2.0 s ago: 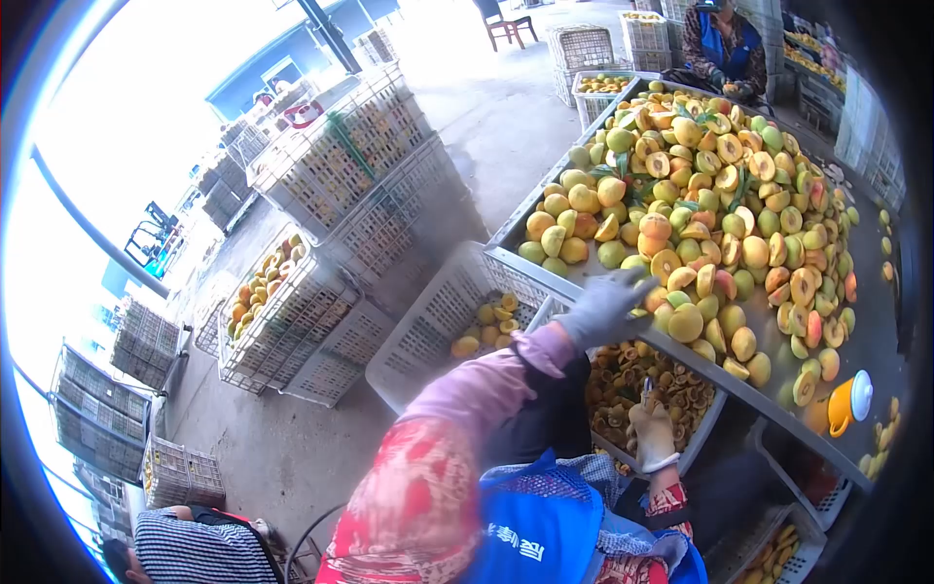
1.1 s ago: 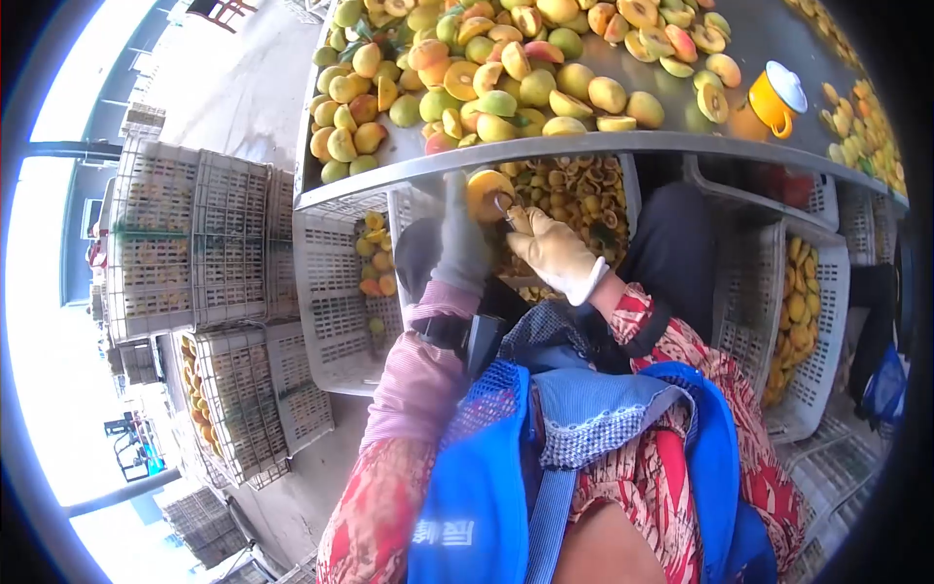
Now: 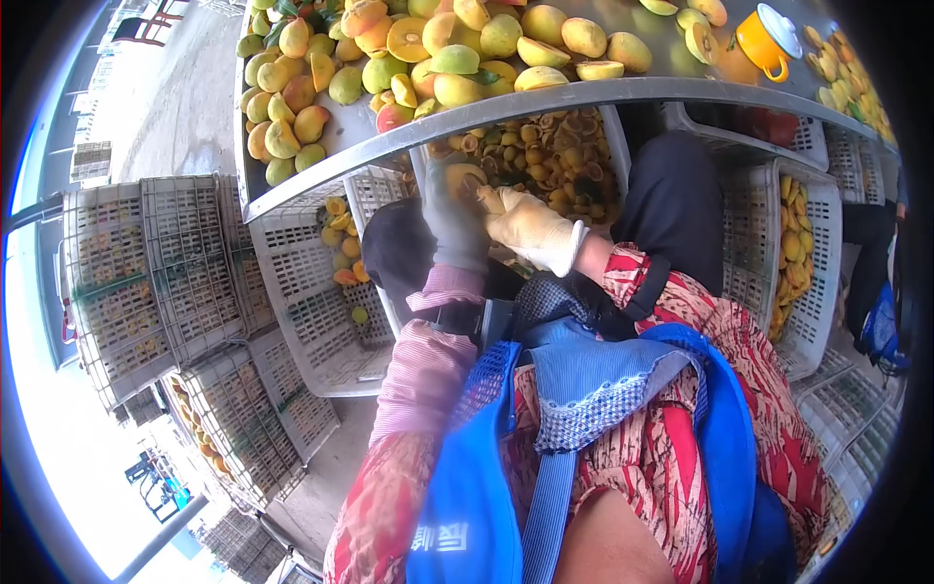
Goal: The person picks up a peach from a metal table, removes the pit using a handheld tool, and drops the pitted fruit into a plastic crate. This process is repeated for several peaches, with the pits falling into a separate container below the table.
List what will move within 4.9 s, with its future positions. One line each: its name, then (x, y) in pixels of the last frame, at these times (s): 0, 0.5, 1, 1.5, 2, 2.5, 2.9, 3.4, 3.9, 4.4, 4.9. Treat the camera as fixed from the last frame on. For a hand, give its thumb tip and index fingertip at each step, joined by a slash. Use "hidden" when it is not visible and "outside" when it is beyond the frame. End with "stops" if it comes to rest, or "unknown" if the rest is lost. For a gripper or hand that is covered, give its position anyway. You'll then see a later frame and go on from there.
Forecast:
metal pitting tool: (476, 187) (473, 186) (498, 208) (520, 222) (548, 224) (530, 177) (504, 183) (485, 164) (484, 193) (485, 196) (489, 190)
yellow peach half: (464, 182) (460, 183) (488, 186) (496, 184) (504, 167) hidden hidden hidden (374, 335) stops
yellow-green peach half: hidden hidden hidden hidden hidden hidden (447, 43) (464, 178) (470, 190) (473, 189) (475, 181)
left hand: (432, 168)/(448, 157) (441, 168)/(457, 157) (477, 162)/(497, 165) (502, 173)/(522, 179) (555, 174)/(561, 164) (316, 180)/(287, 177) (466, 44)/(444, 29) (472, 159)/(475, 144) (444, 169)/(467, 162) (444, 165)/(465, 161) (451, 160)/(472, 153)
right hand: (488, 219)/(486, 207) (486, 219)/(486, 213) (501, 227)/(522, 241) (527, 248)/(550, 251) (563, 244)/(573, 260) (540, 203)/(543, 210) (527, 214)/(519, 196) (495, 213)/(500, 186) (494, 231)/(495, 222) (493, 229)/(497, 213) (491, 228)/(486, 205)

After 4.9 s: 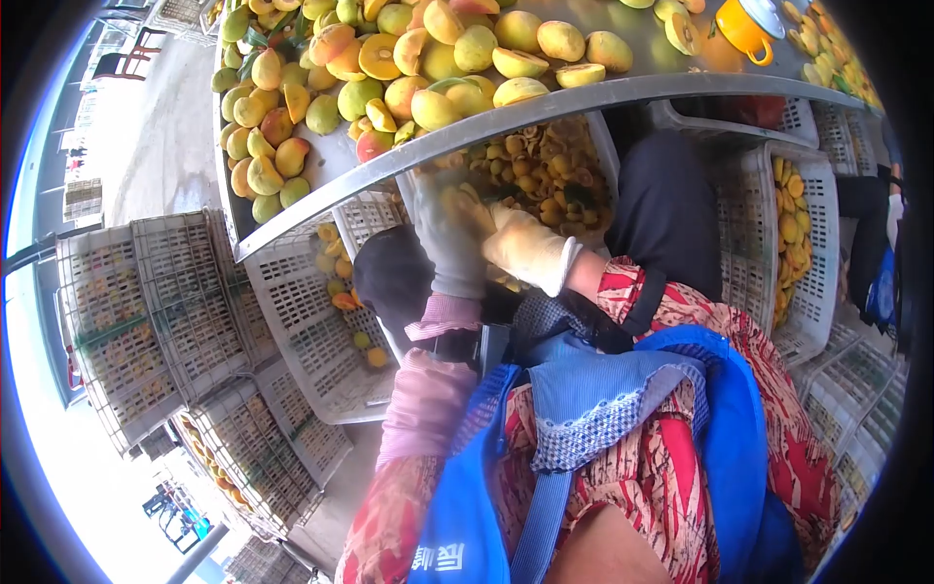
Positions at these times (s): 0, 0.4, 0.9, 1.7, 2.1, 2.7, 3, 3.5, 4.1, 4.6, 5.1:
metal pitting tool: (476, 210) (481, 223) (501, 237) (510, 266) (507, 257) hidden hidden hidden hidden (538, 197) (519, 222)
yellow-green peach half: (460, 204) (470, 211) (487, 220) (502, 235) (500, 236) (447, 208) hidden hidden hidden hidden hidden
left hand: (433, 185)/(455, 174) (468, 185)/(475, 184) (472, 187)/(490, 198) (476, 189)/(505, 205) (459, 192)/(515, 208) (446, 193)/(413, 170) (269, 248)/(246, 246) outside/(563, 510) outside (661, 583)/outside (465, 70)/(415, 60)
right hand: (481, 249)/(474, 226) (489, 260)/(487, 237) (498, 257)/(508, 265) (509, 283)/(527, 281) (514, 287)/(524, 296) (545, 256)/(539, 240) (546, 244)/(539, 230) (551, 263)/(547, 244) (548, 275)/(551, 257) (556, 231)/(556, 214) (539, 255)/(530, 233)

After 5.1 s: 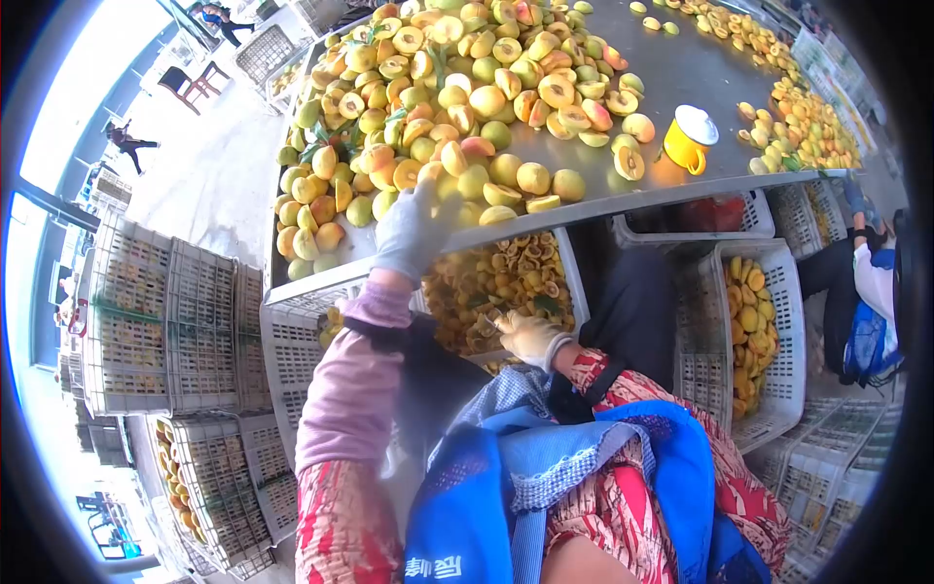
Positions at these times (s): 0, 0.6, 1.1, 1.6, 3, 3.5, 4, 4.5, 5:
metal pitting tool: (493, 317) (510, 244) (468, 301) (461, 300) (467, 313) (468, 312) (475, 325) (474, 330) (486, 315)
yellow peach half: (436, 181) (445, 190) (446, 300) (451, 297) (457, 306) (458, 306) (472, 306) stops
left hand: (460, 197)/(432, 186) (451, 186)/(438, 167) (442, 293)/(452, 276) (450, 287)/(445, 272) (445, 293)/(455, 281) (443, 292)/(454, 282) (459, 286)/(476, 289) (450, 287)/(470, 289) (483, 305)/(460, 283)
right hand: (506, 342)/(502, 328) (505, 272)/(500, 269) (470, 325)/(474, 317) (466, 327)/(475, 311) (473, 338)/(483, 324) (471, 337)/(475, 327) (478, 341)/(490, 347) (476, 352)/(481, 357) (488, 333)/(497, 327)

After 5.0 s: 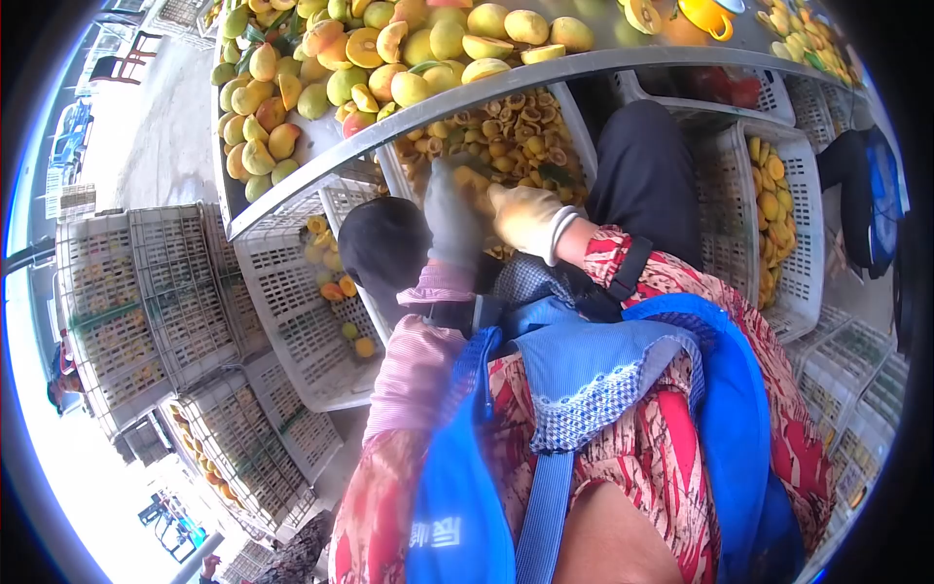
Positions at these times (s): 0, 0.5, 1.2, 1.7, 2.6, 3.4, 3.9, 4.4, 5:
metal pitting tool: (486, 193) (484, 177) (481, 152) (452, 201) (457, 187) (455, 189) (458, 202) (466, 208) (475, 207)
yellow peach half: hidden hidden (384, 79) (427, 182) (443, 176) (440, 190) (444, 194) (454, 195) (467, 190)
left hand: (480, 181)/(449, 158) (251, 225)/(239, 222) (380, 70)/(377, 57) (415, 176)/(423, 161) (433, 166)/(423, 153) (424, 176)/(433, 162) (393, 180)/(437, 170) (443, 173)/(445, 160) (447, 158)/(471, 168)
right hand: (492, 215)/(502, 206) (524, 223)/(526, 216) (482, 176)/(479, 166) (461, 229)/(465, 206) (462, 216)/(467, 201) (467, 223)/(476, 203) (463, 225)/(468, 213) (471, 230)/(479, 234) (474, 233)/(491, 239)

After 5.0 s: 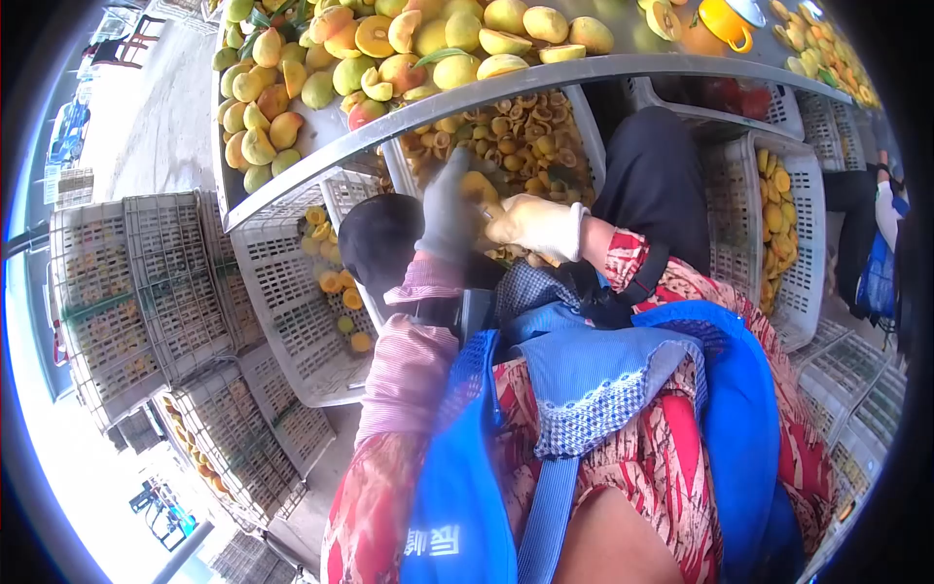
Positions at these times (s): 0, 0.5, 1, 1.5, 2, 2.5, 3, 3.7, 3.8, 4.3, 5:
metal pitting tool: (486, 209) (508, 234) (531, 221) (491, 185) (484, 148) (461, 173) (472, 188) (485, 205) (489, 207) (509, 185) (469, 191)
yellow peach half: (477, 190) (504, 204) (525, 197) hidden hidden hidden hidden hidden hidden hidden hidden
orange-blushed peach half: (404, 31) (404, 31) (404, 31) (404, 31) (393, 35) (450, 176) (457, 178) (481, 183) (487, 184) (427, 172) hidden
left hand: (458, 155)/(482, 166) (513, 170)/(514, 190) (533, 165)/(536, 178) (292, 161)/(269, 164) (400, 30)/(392, 27) (446, 164)/(451, 150) (443, 168)/(437, 154) (481, 174)/(482, 162) (486, 169)/(493, 164) (398, 139)/(411, 134) (410, 35)/(402, 5)
right hand: (484, 236)/(502, 243) (516, 253)/(527, 261) (537, 242)/(559, 252) (509, 210)/(507, 199) (489, 179)/(483, 164) (474, 195)/(480, 183) (472, 220)/(483, 207) (491, 220)/(505, 243) (501, 221)/(515, 243) (515, 200)/(521, 206) (489, 209)/(501, 202)

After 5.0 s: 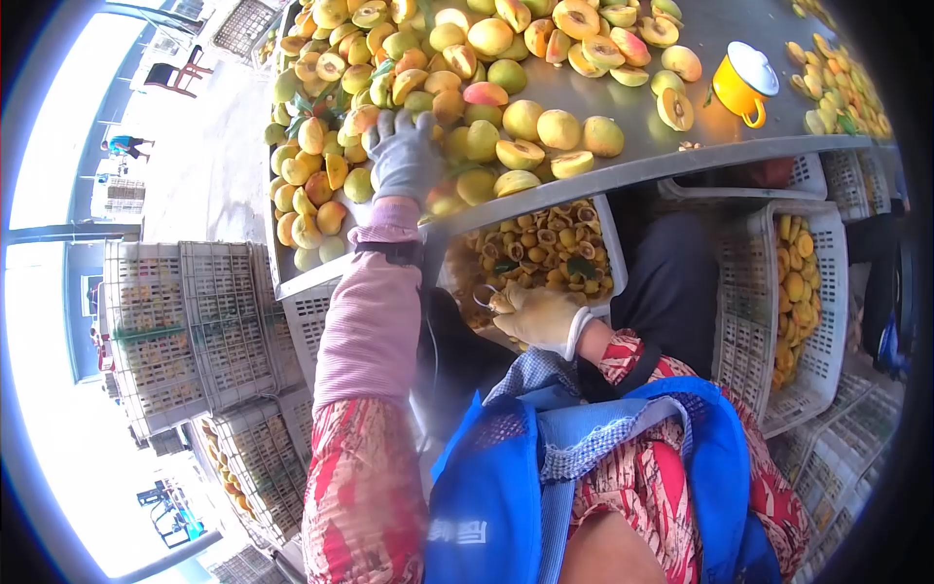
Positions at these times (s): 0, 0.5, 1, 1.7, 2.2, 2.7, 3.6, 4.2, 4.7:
metal pitting tool: (485, 298) (482, 269) (478, 280) (486, 278) (485, 295) (491, 319) (480, 323) (489, 294) hidden
orange-yellow peach half: (409, 128) (455, 247) (467, 281) (476, 272) (478, 278) (481, 292) (485, 289) (479, 285) (331, 330)
left hand: (436, 144)/(427, 113) (465, 247)/(465, 229) (471, 283)/(475, 263) (442, 264)/(454, 249) (465, 270)/(468, 256) (456, 270)/(476, 265) (463, 272)/(476, 263) (468, 270)/(476, 261) (309, 312)/(307, 301)
right hand: (500, 316)/(514, 306) (486, 307)/(489, 281) (488, 309)/(495, 302) (484, 319)/(494, 302) (480, 305)/(490, 321) (489, 342)/(500, 344) (478, 335)/(489, 351) (502, 305)/(514, 300) (540, 322)/(542, 306)

